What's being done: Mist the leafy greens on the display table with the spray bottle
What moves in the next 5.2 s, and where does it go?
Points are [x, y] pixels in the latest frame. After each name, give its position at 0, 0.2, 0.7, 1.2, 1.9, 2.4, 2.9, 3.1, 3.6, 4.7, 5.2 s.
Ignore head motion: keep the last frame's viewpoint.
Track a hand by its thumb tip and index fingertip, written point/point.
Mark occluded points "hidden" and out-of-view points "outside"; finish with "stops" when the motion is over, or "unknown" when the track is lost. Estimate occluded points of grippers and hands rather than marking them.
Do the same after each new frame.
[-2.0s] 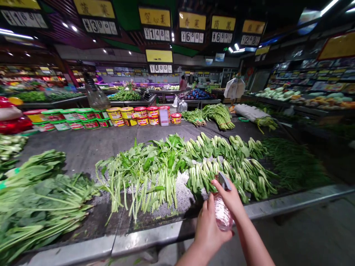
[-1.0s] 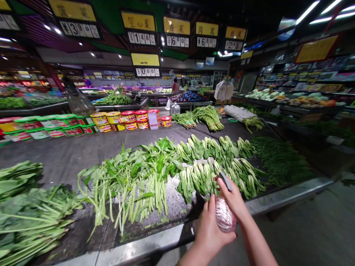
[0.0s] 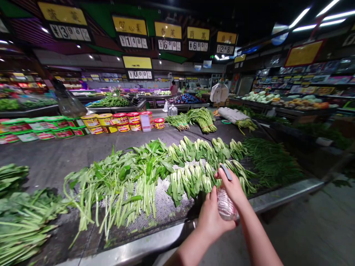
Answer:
clear pink spray bottle: [226, 199] [230, 199] [236, 201] [240, 200] [236, 199] [235, 199] [259, 193] [270, 192] [283, 193] [308, 196] [312, 201]
left hand: [235, 225]/[215, 186] [239, 226]/[220, 185] [249, 227]/[225, 188] [254, 227]/[228, 187] [246, 224]/[226, 185] [243, 225]/[225, 185] [273, 217]/[246, 181] [286, 214]/[256, 181] [301, 214]/[268, 182] [333, 223]/[290, 184] [340, 227]/[294, 188]
right hand: [220, 170]/[216, 173] [224, 170]/[221, 176] [228, 173]/[225, 170] [233, 174]/[228, 172] [232, 170]/[229, 173] [232, 171]/[228, 176] [251, 167]/[246, 169] [261, 166]/[254, 165] [270, 167]/[260, 167] [296, 169]/[286, 173] [296, 172]/[286, 174]

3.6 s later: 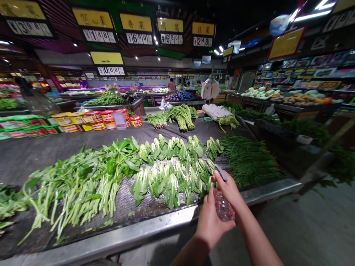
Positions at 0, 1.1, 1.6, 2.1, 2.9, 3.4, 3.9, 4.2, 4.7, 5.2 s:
clear pink spray bottle: [224, 201] [249, 206] [250, 212] [244, 223] [253, 230] [251, 231] [245, 231] [239, 224] [235, 225] [231, 227]
left hand: [235, 226]/[215, 189] [266, 237]/[238, 191] [271, 243]/[239, 196] [264, 253]/[231, 207] outside/[244, 217] outside/[240, 216] [266, 265]/[235, 214] [259, 259]/[225, 210] [256, 258]/[223, 211] unknown
right hand: [215, 172]/[212, 171] [241, 176]/[236, 179] [240, 179]/[235, 180] [231, 189]/[228, 196] [241, 194]/[235, 196] [238, 194]/[235, 202] [231, 194]/[229, 202] [224, 191]/[221, 196] [220, 191]/[221, 203] [214, 193]/[215, 204]

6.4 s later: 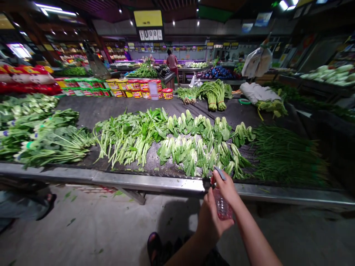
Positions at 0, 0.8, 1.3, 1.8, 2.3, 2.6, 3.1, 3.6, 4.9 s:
clear pink spray bottle: [222, 200] [200, 196] [184, 189] [181, 189] [180, 175] [179, 168] [183, 170] [190, 171] [209, 178]
left hand: [231, 224]/[211, 188] [207, 219]/[193, 185] [193, 210]/[177, 178] [189, 210]/[175, 179] [188, 194]/[174, 165] [187, 187]/[173, 158] [190, 189]/[177, 160] [197, 191]/[185, 161] [215, 202]/[203, 166]
right hand: [215, 171]/[212, 179] [193, 167]/[194, 177] [176, 163]/[177, 160] [171, 164]/[172, 162] [168, 152]/[170, 149] [170, 144]/[172, 148] [171, 146]/[173, 147] [181, 145]/[184, 150] [205, 151]/[204, 152]

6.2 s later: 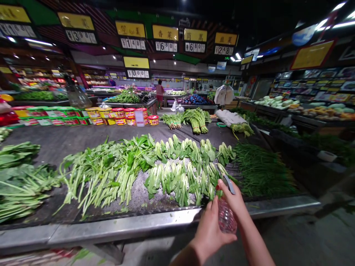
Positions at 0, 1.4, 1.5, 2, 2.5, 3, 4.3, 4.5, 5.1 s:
clear pink spray bottle: [226, 211] [201, 228] [199, 229] [190, 224] [182, 224] [178, 230] [155, 210] [148, 208] [126, 214]
left hand: [238, 245]/[218, 196] [214, 264]/[194, 213] [211, 263]/[192, 213] [200, 255]/[181, 212] [194, 251]/[173, 213] [191, 254]/[168, 221] [164, 230]/[148, 199] [158, 227]/[143, 198] [135, 235]/[125, 204]
right hand: [219, 181]/[218, 184] [192, 194]/[192, 199] [190, 194]/[190, 201] [180, 194]/[180, 193] [170, 195]/[171, 199] [162, 201]/[166, 209] [141, 184]/[146, 189] [134, 183]/[140, 186] [108, 195]/[116, 192]

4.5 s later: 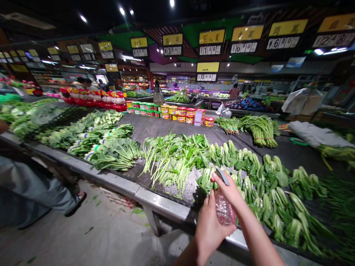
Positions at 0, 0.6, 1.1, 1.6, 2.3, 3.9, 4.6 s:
clear pink spray bottle: [224, 204] [206, 199] [192, 197] [185, 204] [169, 202] [184, 222] [174, 216]
left hand: [235, 228]/[215, 191] [215, 223]/[201, 189] [199, 218]/[186, 184] [192, 225]/[179, 191] [176, 222]/[166, 190] [189, 250]/[182, 204] [180, 241]/[170, 203]
right hand: [213, 174]/[213, 179] [194, 177]/[195, 176] [185, 167]/[186, 169] [177, 172]/[179, 179] [162, 176]/[164, 179] [182, 189]/[185, 186] [168, 186]/[170, 191]

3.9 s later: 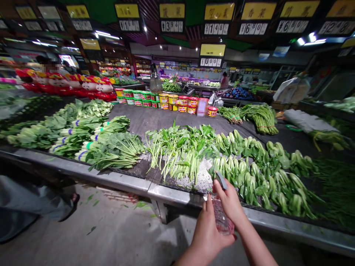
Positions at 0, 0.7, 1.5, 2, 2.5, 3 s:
clear pink spray bottle: [222, 212] [209, 208] [192, 191] [192, 188] [194, 174] [200, 172]
left hand: [233, 237]/[211, 195] [222, 231]/[198, 195] [203, 209]/[185, 179] [203, 205]/[185, 178] [205, 188]/[186, 166] unknown
right hand: [216, 181]/[213, 177] [199, 180]/[199, 184] [184, 166]/[184, 170] [183, 165]/[184, 161] [185, 154]/[184, 156] [189, 152]/[189, 158]

